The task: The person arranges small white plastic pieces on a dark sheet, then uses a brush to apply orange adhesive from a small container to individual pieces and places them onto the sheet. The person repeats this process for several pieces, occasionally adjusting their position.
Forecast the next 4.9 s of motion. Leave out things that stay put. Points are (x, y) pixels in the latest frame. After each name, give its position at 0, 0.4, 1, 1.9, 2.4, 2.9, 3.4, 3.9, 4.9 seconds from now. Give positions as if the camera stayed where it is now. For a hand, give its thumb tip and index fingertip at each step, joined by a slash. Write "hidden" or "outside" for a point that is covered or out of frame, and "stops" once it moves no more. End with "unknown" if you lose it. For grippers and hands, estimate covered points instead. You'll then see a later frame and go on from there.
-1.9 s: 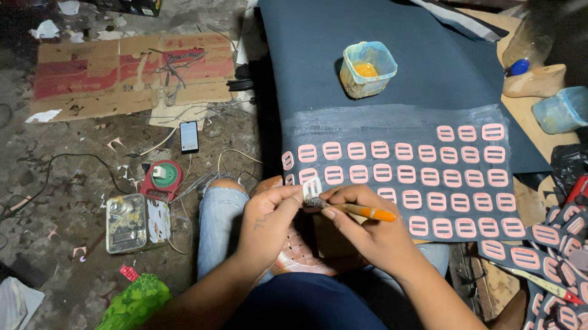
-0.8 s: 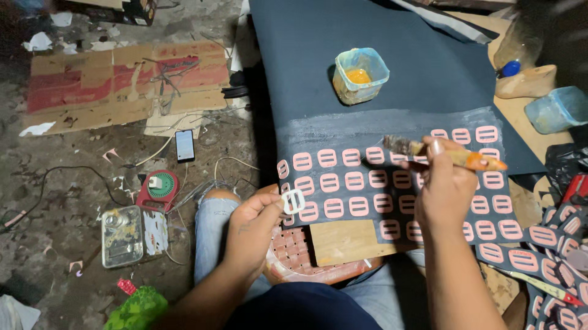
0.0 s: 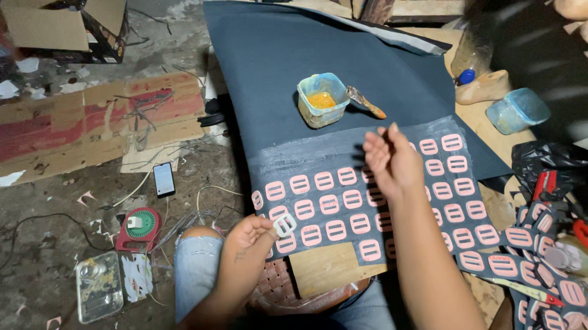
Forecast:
white plastic buckle piece: (285, 225) (341, 164) (341, 147) stops
left hand: (275, 231)/(274, 226) (332, 165)/(333, 158) (327, 152)/(328, 135) (306, 281)/(316, 259) (311, 296)/(299, 244) (317, 297)/(300, 244) (315, 297)/(299, 243) (309, 294)/(293, 244) outside/(342, 277)
right hand: (394, 126)/(381, 131) (420, 228)/(421, 220) (405, 241)/(403, 232) (315, 295)/(315, 287) (309, 303)/(304, 286) (314, 304)/(308, 291) (314, 306)/(310, 293) (315, 302)/(317, 298) (348, 277)/(329, 264)

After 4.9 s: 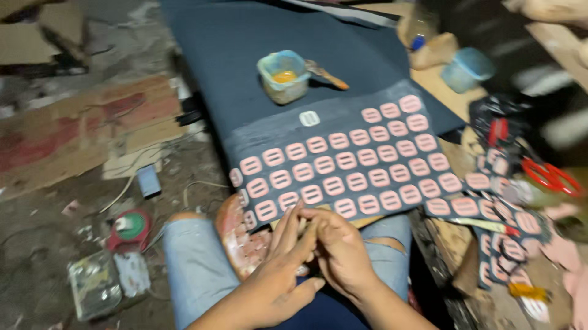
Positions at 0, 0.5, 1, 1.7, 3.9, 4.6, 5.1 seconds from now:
white plastic jug of adhesive: hidden outside outside outside outside (33, 216) (217, 197)
left hand: (313, 286)/(317, 226) (282, 236)/(282, 208) (264, 269)/(268, 243) (186, 288)/(170, 263) outside outside (160, 131)/(155, 96)
right hand: (324, 227)/(306, 220) (304, 204)/(293, 196) (283, 231)/(271, 230) (210, 273)/(197, 255) (59, 278)/(39, 275) (97, 234)/(58, 150) (268, 240)/(319, 109)

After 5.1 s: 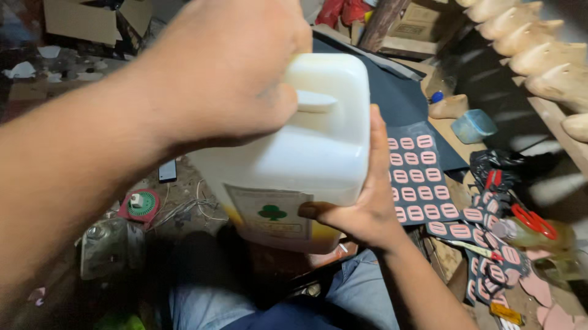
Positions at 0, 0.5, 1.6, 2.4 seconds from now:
white plastic jug of adhesive: (289, 160) hidden (475, 282) (468, 257)
left hand: (281, 94)/(283, 70) (445, 160)/(461, 131) (429, 238)/(433, 199) (408, 224)/(419, 196)
right hand: (308, 214)/(376, 116) (458, 186)/(488, 125) (461, 285)/(470, 255) (433, 271)/(437, 244)

